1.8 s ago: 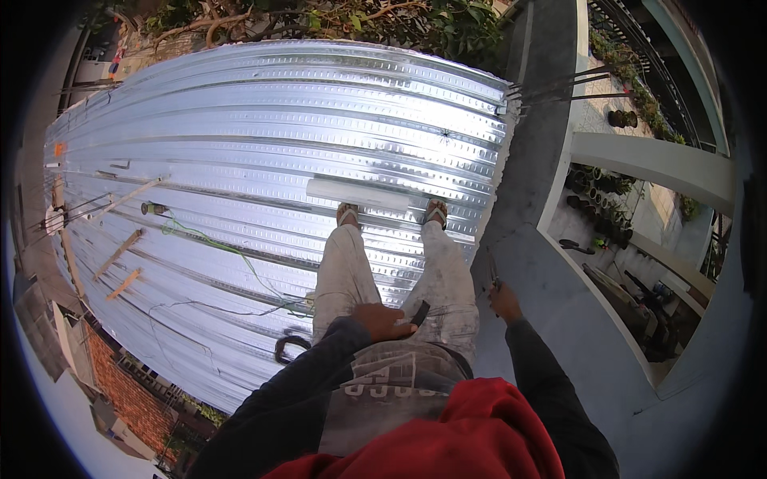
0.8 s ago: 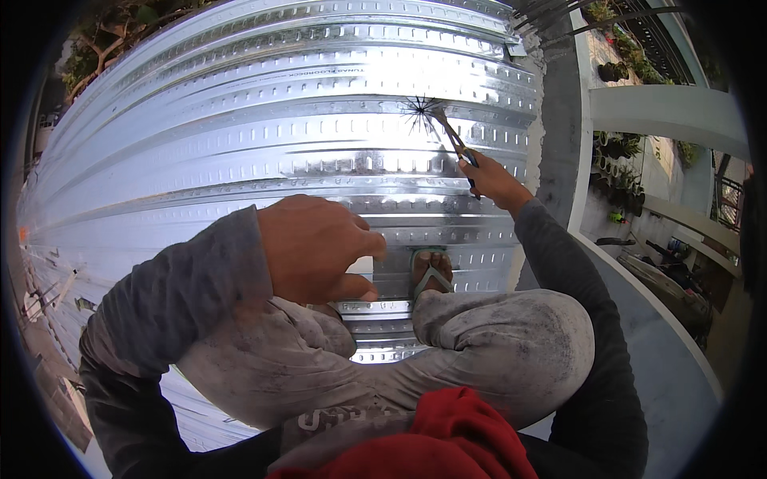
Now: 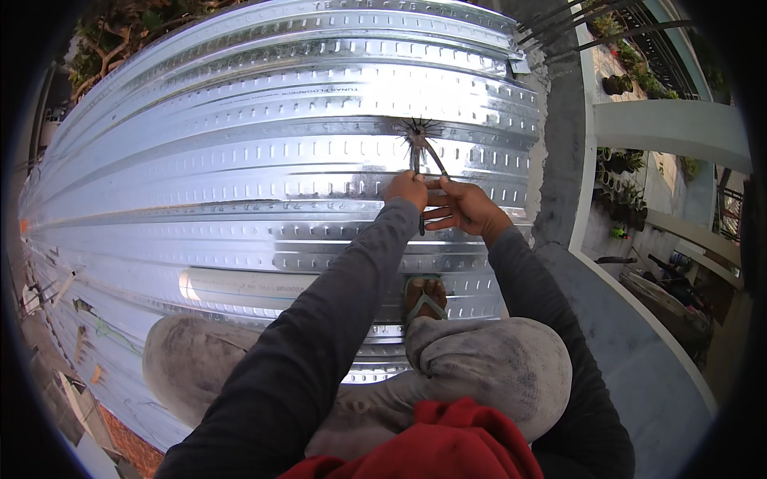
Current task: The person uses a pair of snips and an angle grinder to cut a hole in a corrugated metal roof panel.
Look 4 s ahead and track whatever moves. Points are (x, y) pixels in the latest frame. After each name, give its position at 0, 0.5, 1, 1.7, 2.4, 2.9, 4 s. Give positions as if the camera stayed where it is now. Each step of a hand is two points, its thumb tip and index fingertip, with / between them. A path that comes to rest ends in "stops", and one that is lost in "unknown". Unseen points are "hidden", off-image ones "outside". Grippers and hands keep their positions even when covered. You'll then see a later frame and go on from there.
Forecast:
long-handled metal pincers (snips): (424, 162) (424, 158) (444, 165) (420, 155) stops
left hand: (420, 176)/(417, 180) (428, 175)/(423, 185) (437, 180)/(441, 186) (395, 158)/(400, 165) (401, 145)/(409, 158) (404, 157)/(413, 169) (402, 155)/(404, 169)
right hand: (444, 176)/(424, 186) (436, 184)/(426, 194) (456, 192)/(444, 192) (431, 175)/(421, 192) (430, 160)/(419, 174) (412, 165)/(409, 173) (422, 165)/(413, 166)

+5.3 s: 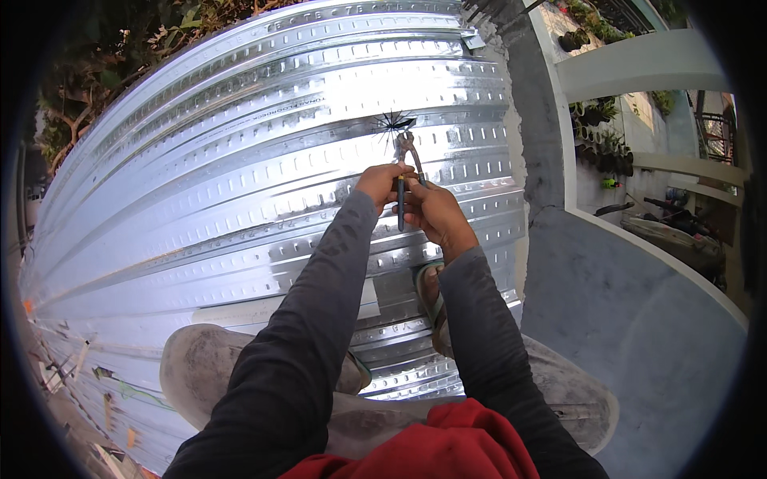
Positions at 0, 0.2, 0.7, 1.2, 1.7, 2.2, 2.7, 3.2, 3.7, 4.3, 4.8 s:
long-handled metal pincers (snips): (407, 165) (404, 158) (439, 142) (406, 175) (445, 173) (440, 159) (440, 153) (434, 160) (440, 156) (441, 151) (395, 154)
left hand: (401, 164)/(411, 170) (396, 159)/(408, 166) (442, 141)/(462, 158) (406, 161)/(418, 171) (422, 155)/(426, 162) (432, 161)/(438, 154) (442, 163)/(450, 156) (424, 164)/(433, 158) (436, 157)/(448, 157) (444, 161)/(454, 166) (401, 165)/(405, 163)
right hand: (414, 179)/(400, 187) (409, 170)/(396, 178) (460, 161)/(454, 170) (419, 188)/(411, 200) (453, 196)/(452, 186) (441, 195)/(443, 164) (452, 197)/(463, 161) (452, 176)/(451, 157) (444, 196)/(458, 160) (469, 195)/(464, 156) (388, 195)/(416, 164)

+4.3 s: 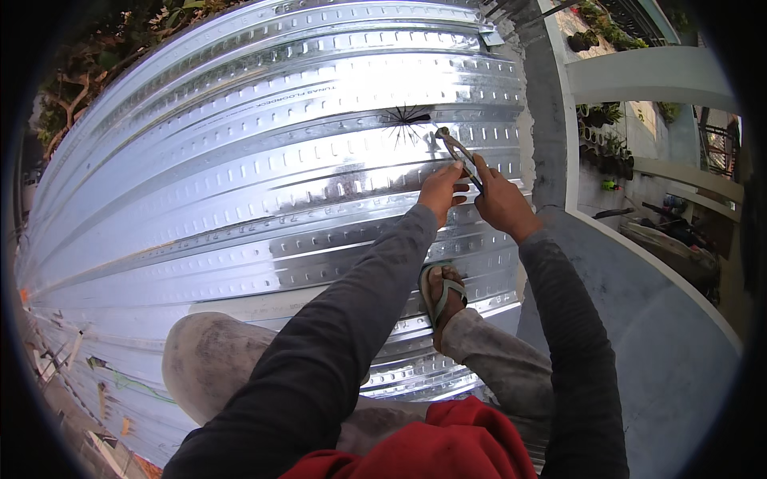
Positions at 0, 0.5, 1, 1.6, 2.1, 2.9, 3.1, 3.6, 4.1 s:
long-handled metal pincers (snips): (457, 152) (406, 152) (404, 150) (414, 147) (411, 151) (416, 145) (429, 150) (375, 145) (426, 163)
left hand: (459, 164)/(467, 169) (414, 165)/(417, 162) (407, 149)/(410, 148) (424, 154)/(430, 159) (410, 147)/(418, 152) (425, 140)/(433, 153) (439, 147)/(444, 159) (393, 136)/(392, 152) (286, 307)/(280, 292)
right hand: (483, 199)/(479, 160) (401, 196)/(430, 164) (416, 176)/(420, 158) (415, 187)/(441, 176) (411, 175)/(413, 180) (426, 159)/(424, 161) (444, 165)/(443, 165) (380, 158)/(365, 162) (428, 183)/(426, 191)

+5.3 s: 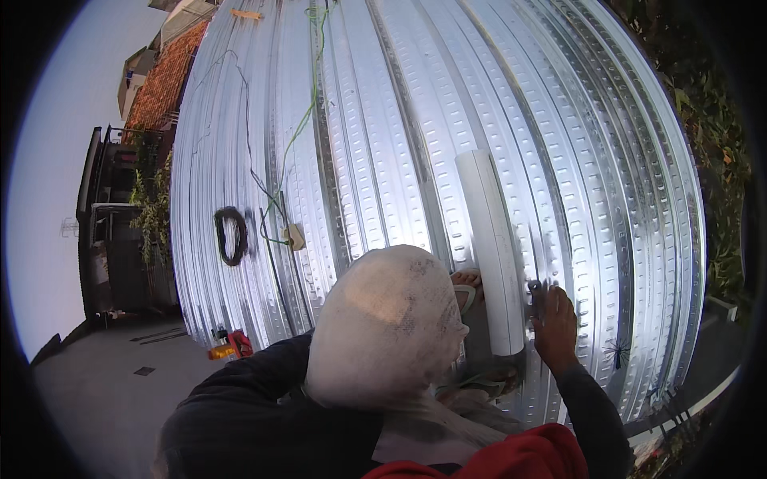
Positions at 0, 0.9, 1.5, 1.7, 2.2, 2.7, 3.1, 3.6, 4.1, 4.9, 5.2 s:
green corded angle grinder: outside outside outside outside (275, 17) (297, 43) (307, 64) (350, 114) (345, 128) (613, 364) (576, 356)
left hand: (400, 328)/(404, 310) (332, 302)/(317, 298) (326, 124)/(310, 116) (322, 126)/(319, 127) (336, 244)/(346, 236) (327, 258)/(339, 252) (331, 189)/(340, 183) (314, 317)/(317, 313) (294, 270)/(296, 254) (580, 399)/(584, 392) (536, 392)/(543, 376)
right hand: (540, 316)/(555, 287) (547, 264)/(563, 227) (388, 136)/(410, 109) (382, 138)/(407, 113) (378, 132)/(395, 111) (333, 262)/(337, 264) (351, 298)/(349, 294) (348, 150)/(377, 135) (347, 157)/(357, 154) (623, 371)/(606, 348) (605, 397)/(600, 391)

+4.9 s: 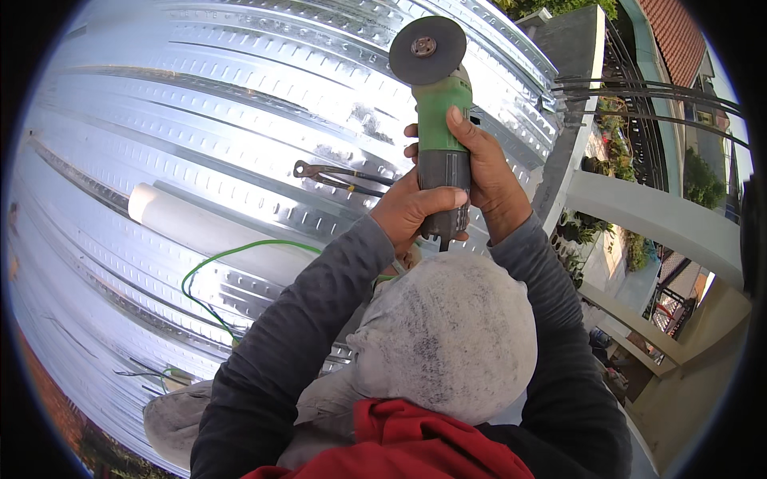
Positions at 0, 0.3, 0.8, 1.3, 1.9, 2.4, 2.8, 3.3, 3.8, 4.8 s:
green corded angle grinder: (441, 126) (522, 149) (504, 177) (484, 202) (499, 166) (494, 156) stops
left hand: (455, 194)/(458, 183) (421, 239)/(411, 221) (437, 235)/(425, 212) (472, 240)/(466, 228) (477, 245)/(470, 242) (456, 251)/(450, 242) (465, 253)/(459, 243) (467, 253)/(463, 245) (466, 252)/(461, 246) (461, 254)/(454, 245)
right hand: (460, 115)/(419, 126) (499, 159)/(490, 162) (468, 151)/(450, 150) (519, 168)/(503, 166) (507, 152)/(509, 150) (503, 155)/(522, 144) stops

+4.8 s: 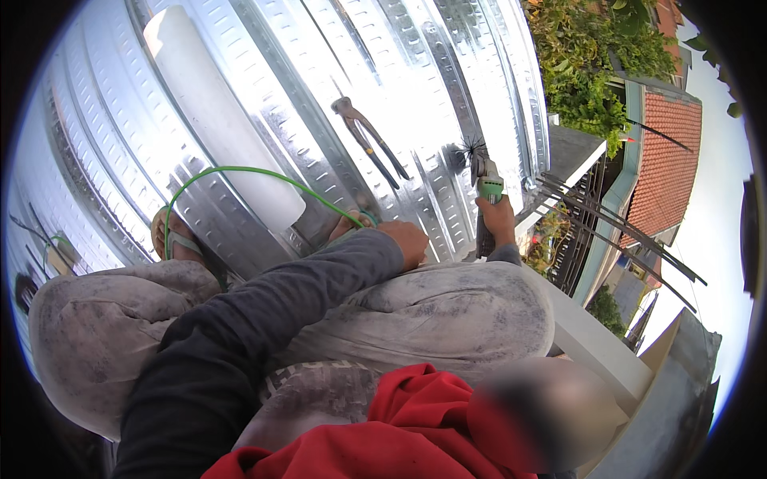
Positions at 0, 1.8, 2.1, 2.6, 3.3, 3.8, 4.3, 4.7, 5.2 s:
green corded angle grinder: (489, 196) (484, 193) (485, 192) (486, 189) (484, 186) (486, 187) (499, 187) (488, 92) (433, 7)
left hand: (421, 260)/(414, 250) (416, 259)/(411, 248) (417, 260)/(413, 249) (417, 260)/(412, 249) (417, 260)/(411, 250) (418, 260)/(413, 249) (425, 245)/(420, 226) (442, 178)/(431, 131) (413, 115)/(384, 38)
right hand: (479, 199)/(495, 199) (475, 193)/(480, 200) (477, 194)/(483, 200) (477, 191)/(479, 195) (475, 189)/(481, 194) (479, 190)/(482, 196) (497, 178)/(493, 177) (499, 88)/(471, 84) outside

